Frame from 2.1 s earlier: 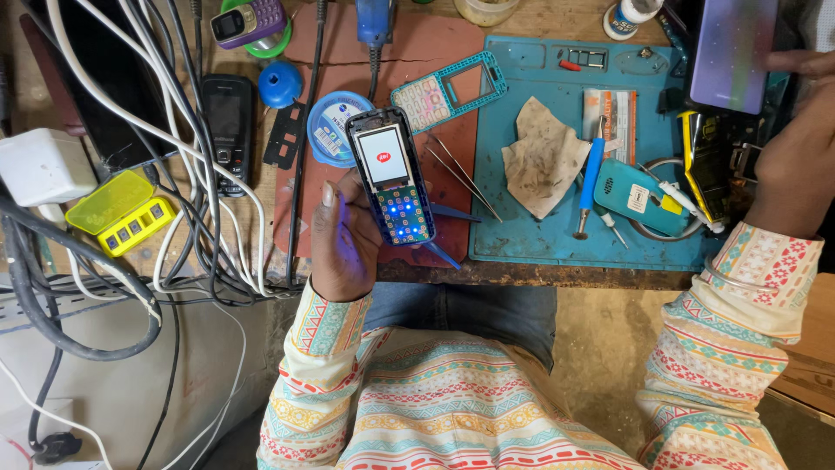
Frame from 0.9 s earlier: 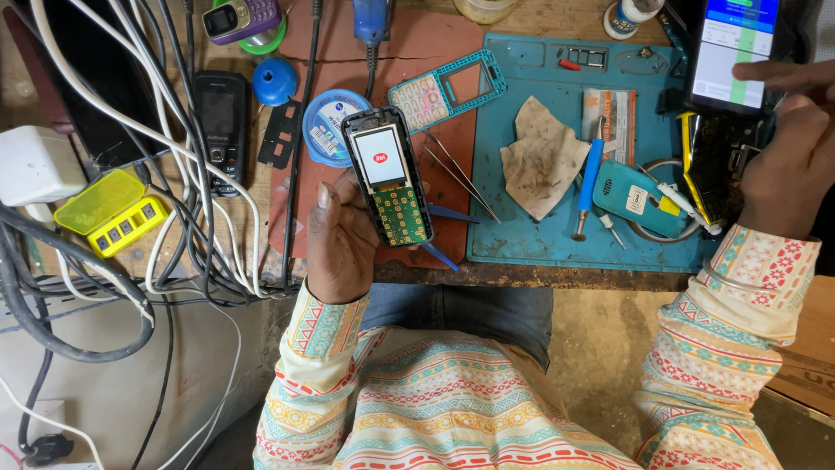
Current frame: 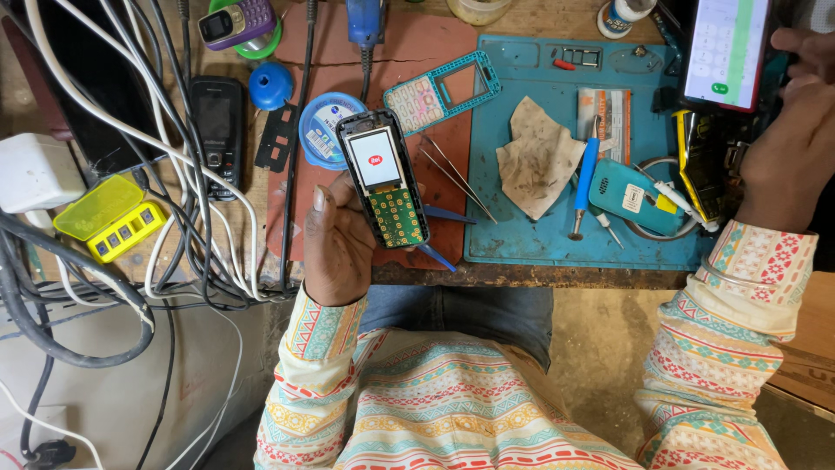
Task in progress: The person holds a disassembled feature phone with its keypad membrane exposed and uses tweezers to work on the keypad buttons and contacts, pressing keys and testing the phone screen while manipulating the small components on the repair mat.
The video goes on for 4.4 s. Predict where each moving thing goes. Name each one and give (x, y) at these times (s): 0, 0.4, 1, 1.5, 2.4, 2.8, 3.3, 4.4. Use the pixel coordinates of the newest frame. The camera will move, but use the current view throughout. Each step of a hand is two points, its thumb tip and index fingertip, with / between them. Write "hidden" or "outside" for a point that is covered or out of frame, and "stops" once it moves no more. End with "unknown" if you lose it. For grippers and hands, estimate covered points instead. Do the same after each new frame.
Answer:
right hand: (814, 80)/(784, 73) (792, 81)/(799, 37) (765, 73)/(784, 19) (778, 75)/(795, 16) (783, 73)/(802, 12) (792, 78)/(798, 25) (805, 73)/(807, 20) outside/(800, 58)

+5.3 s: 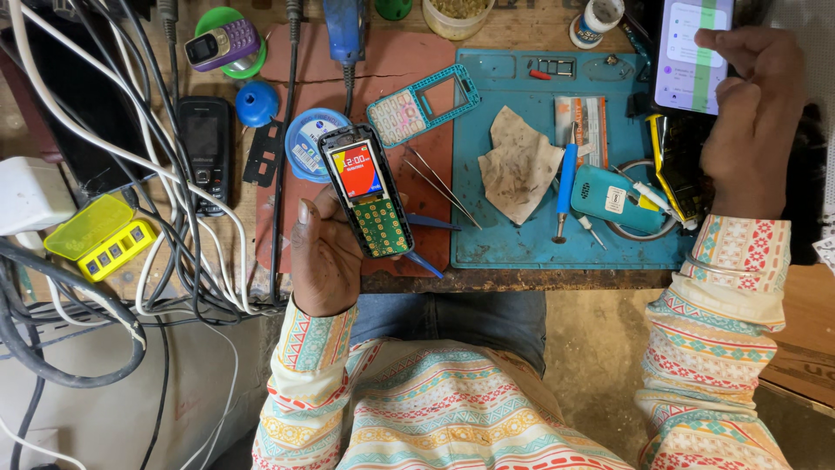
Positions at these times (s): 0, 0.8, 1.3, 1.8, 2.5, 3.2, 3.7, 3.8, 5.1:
disassembled feature phone: (365, 192) (371, 191) (371, 191) (370, 192) (382, 180) stops
curved metal tweezers: (442, 189) (442, 189) (442, 189) (442, 189) (454, 176) (430, 227) (428, 227) (426, 225) (420, 225)
left hand: (299, 202)/(366, 175) (304, 202)/(374, 174) (302, 201)/(374, 174) (300, 202)/(375, 175) (364, 223)/(380, 167) (400, 228)/(385, 166) (401, 228)/(385, 168) (403, 228)/(387, 169) (406, 228)/(391, 164)
right hand: (747, 84)/(737, 47) (676, 65)/outside (673, 39)/outside (762, 71)/(745, 73) (459, 178)/(465, 168) (455, 235)/(459, 223) (451, 236)/(456, 223) (448, 233)/(451, 220) (441, 232)/(445, 216)

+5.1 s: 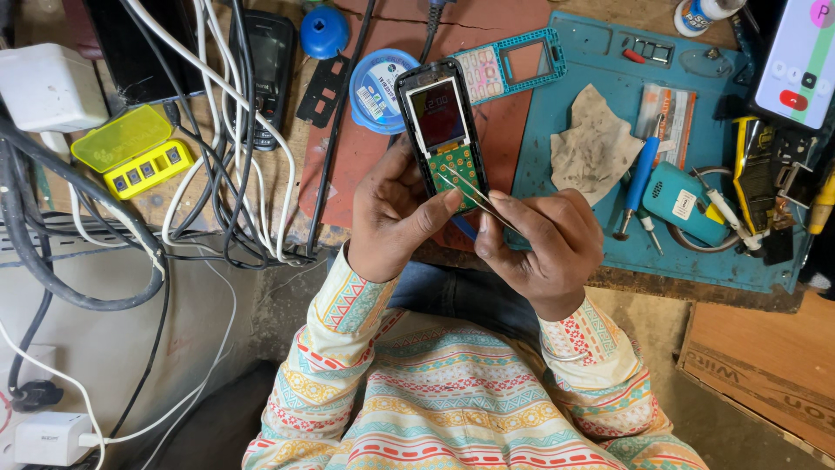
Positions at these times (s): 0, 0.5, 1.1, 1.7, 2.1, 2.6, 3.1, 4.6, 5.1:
left hand: (456, 200)/(448, 129) (451, 200)/(447, 127) (457, 194)/(455, 143) (450, 201)/(441, 126) (443, 199)/(440, 125) (398, 159)/(428, 116) (403, 161)/(437, 122) (395, 159)/(440, 119) (392, 159)/(425, 122)
right hand: (488, 211)/(500, 194) (486, 210)/(483, 195) (479, 217)/(473, 198) (503, 216)/(500, 204) (497, 218)/(499, 200) (488, 213)/(492, 195) (478, 209)/(480, 197) (482, 219)/(488, 205) (478, 220)/(482, 207)

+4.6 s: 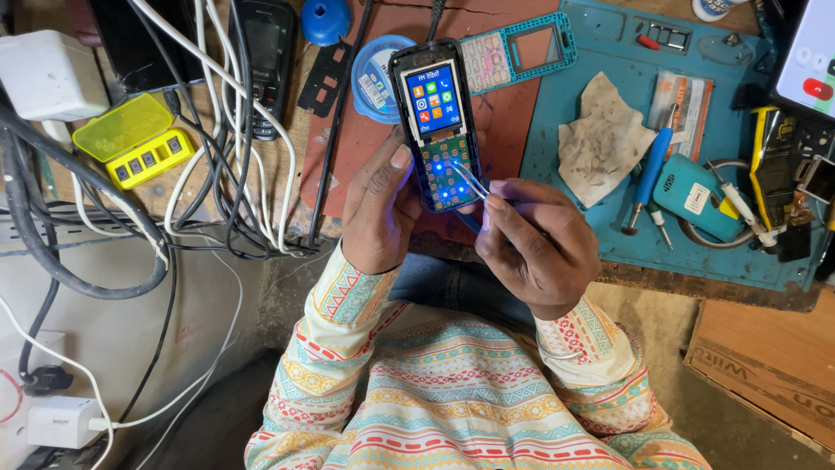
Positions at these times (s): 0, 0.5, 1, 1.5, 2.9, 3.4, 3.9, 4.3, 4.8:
disassembled feature phone: (437, 127) (434, 126) (433, 125) (433, 126) (451, 140) stops
curved metal tweezers: (491, 198) (482, 200) (481, 200) (537, 194) (496, 221) stops
left hand: (398, 150)/(445, 109) (396, 149)/(429, 112) (396, 150)/(436, 116) (396, 150)/(429, 111) (414, 164)/(454, 135) stops
right hand: (487, 211)/(493, 197) (483, 213)/(486, 199) (480, 212)/(480, 199) (527, 203)/(558, 194) (484, 212)/(491, 200) (481, 217)/(489, 201) (484, 217)/(492, 203) (480, 218)/(488, 202) (484, 211)/(490, 200)

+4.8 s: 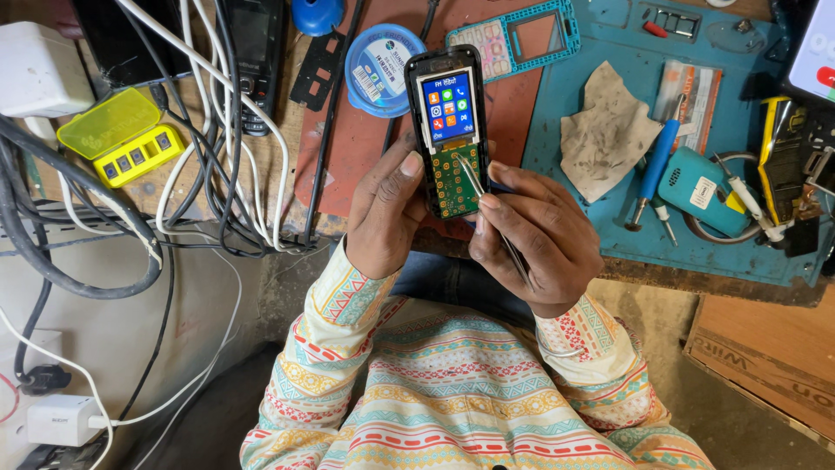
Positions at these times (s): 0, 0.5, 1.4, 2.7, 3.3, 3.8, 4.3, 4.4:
curved metal tweezers: (492, 217) (490, 224) (499, 228) (487, 224) (498, 225) (505, 228) (499, 222) (499, 223)
left hand: (408, 157)/(453, 127) (405, 156)/(438, 110) (406, 159)/(436, 117) (409, 157)/(444, 129) (407, 156)/(447, 121) (407, 157)/(447, 130) (404, 156)/(444, 121) (405, 155)/(446, 120)

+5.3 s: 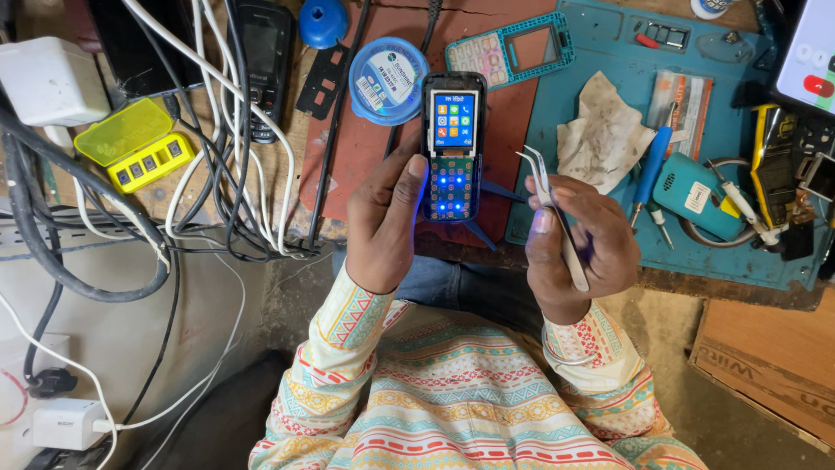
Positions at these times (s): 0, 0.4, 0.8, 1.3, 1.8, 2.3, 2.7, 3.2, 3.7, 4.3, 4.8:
disassembled feature phone: (453, 148) (420, 160) (448, 162) (458, 156) stops
curved metal tweezers: (556, 215) (522, 209) (583, 177) (557, 239) (525, 305) (510, 311) (518, 312) (493, 251) stops
blue-handled cutting pliers: (485, 209) (485, 209) (532, 143) (546, 137) stops
left hand: (418, 166)/(431, 127) (395, 185)/(390, 142) (428, 184)/(415, 135) (446, 182)/(427, 150) (475, 291)/(455, 268) (457, 282)/(432, 269) (458, 288)/(443, 281) (465, 247)/(467, 223) (455, 244)/(476, 214) (458, 237)/(471, 209) (458, 238)/(470, 207)
right hand: (546, 206)/(563, 188) (479, 227)/(504, 200) (531, 176)/(565, 162) (539, 246)/(536, 218) (536, 305)/(493, 274) (494, 316)/(488, 285) (508, 317)/(509, 293) (490, 249)/(491, 229) (493, 239)/(493, 220) (492, 234)/(490, 213) (486, 240)/(488, 221)

